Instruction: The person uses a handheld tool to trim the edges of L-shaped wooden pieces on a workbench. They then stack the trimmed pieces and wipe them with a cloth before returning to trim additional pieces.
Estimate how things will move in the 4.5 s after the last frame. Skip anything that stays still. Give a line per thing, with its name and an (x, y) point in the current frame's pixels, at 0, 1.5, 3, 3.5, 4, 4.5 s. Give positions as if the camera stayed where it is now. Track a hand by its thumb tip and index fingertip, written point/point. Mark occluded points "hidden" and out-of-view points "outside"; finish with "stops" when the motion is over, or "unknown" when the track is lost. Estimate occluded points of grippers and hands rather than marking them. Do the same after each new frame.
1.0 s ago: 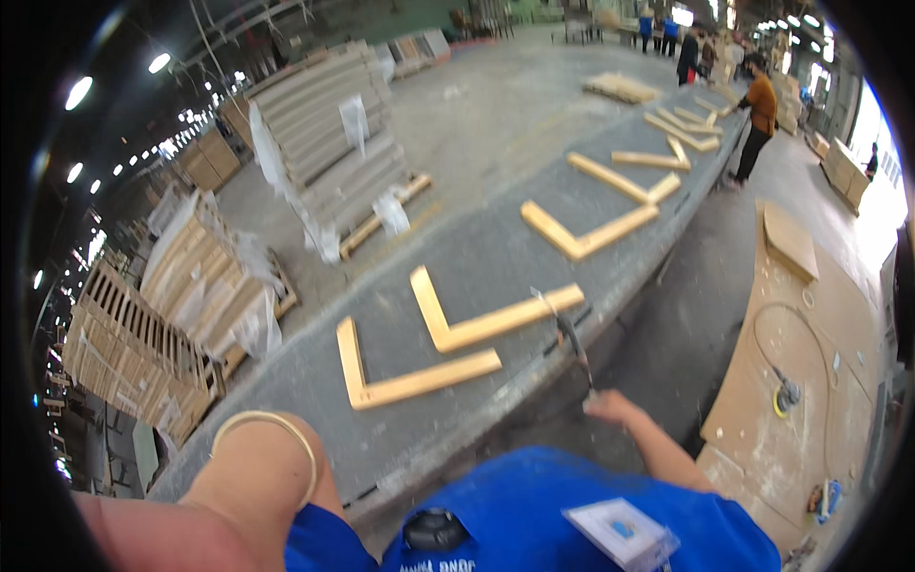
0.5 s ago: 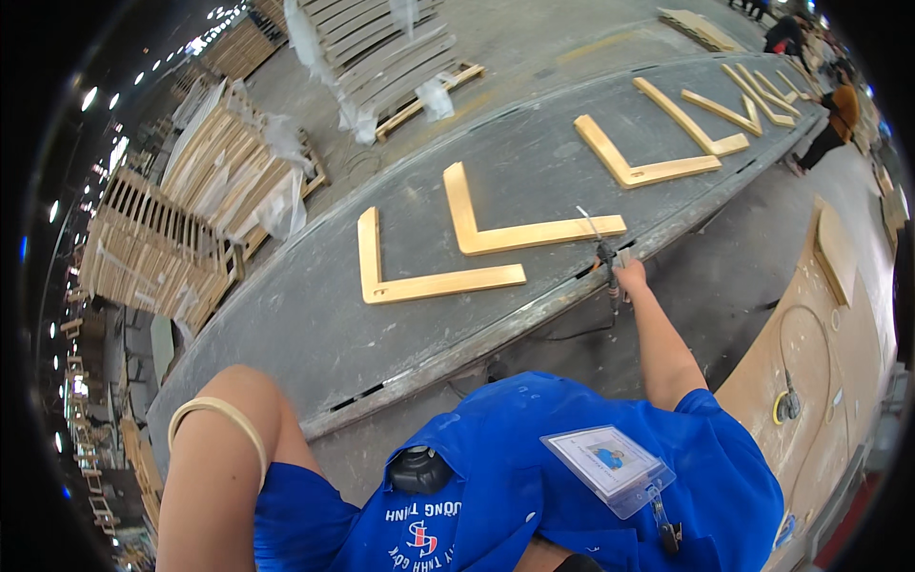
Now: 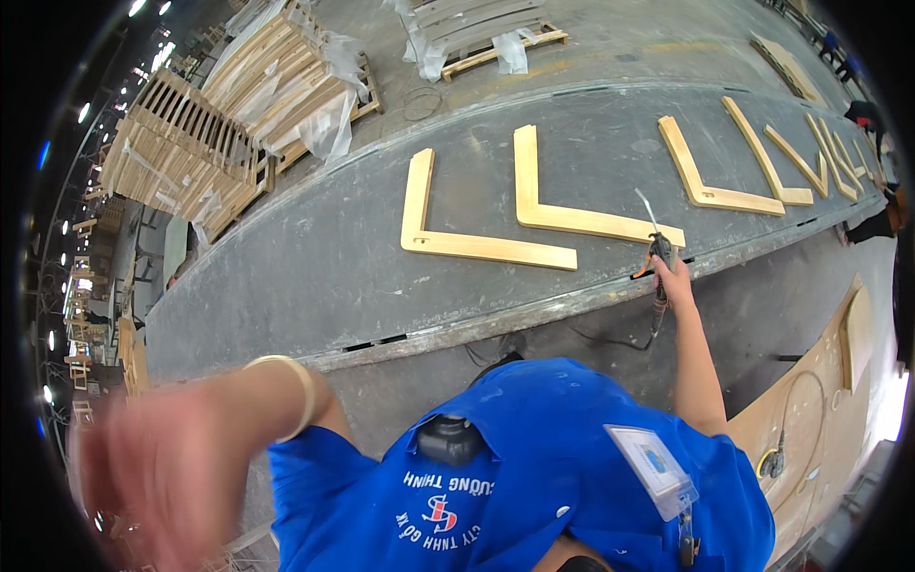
black air blow gun with metal nozzle: (661, 250) (563, 272) (606, 250) (659, 307) (688, 319) (689, 318)
L-shaped wooden piece: (450, 245) (407, 204) (444, 253) (446, 246) (428, 202) (428, 202)
L-shaped wooden piece: (560, 217) (560, 217) (560, 217) (560, 217) (556, 215) (602, 162)
right hand: (655, 260)/(654, 260) (579, 287)/(568, 284) (601, 257)/(612, 255) (656, 310)/(653, 316) (680, 326)/(674, 328) (680, 328)/(672, 319)

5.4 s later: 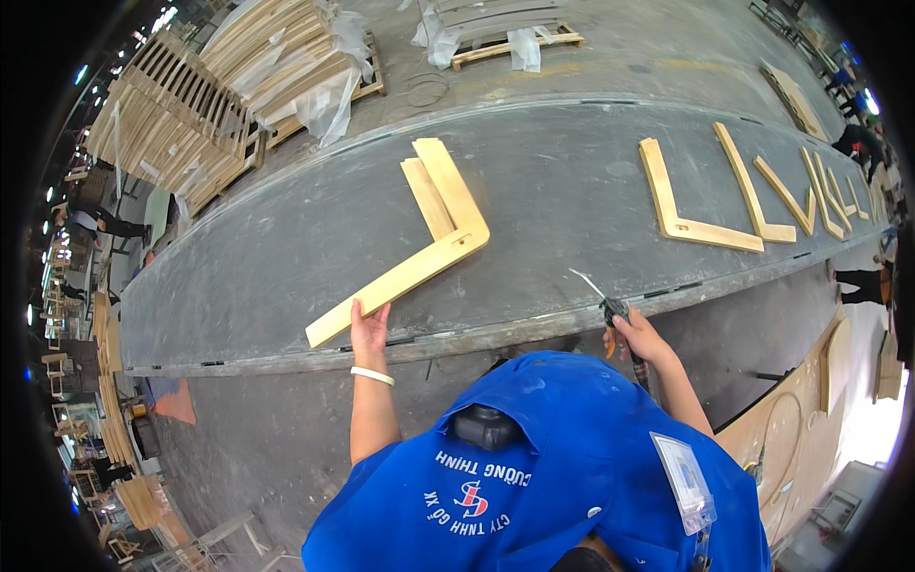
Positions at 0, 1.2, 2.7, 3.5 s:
black air blow gun with metal nozzle: (615, 310) (598, 328) (655, 297) (708, 305)
L-shaped wooden piece: (426, 263) (424, 258) (486, 225) (551, 203)
left hand: (354, 298)/(366, 292) (427, 277)/(411, 254) (475, 253)/(462, 229) (602, 227)/(602, 193)
right hand: (614, 315)/(610, 317) (597, 337)/(597, 335) (649, 308)/(652, 302) (713, 310)/(711, 308)

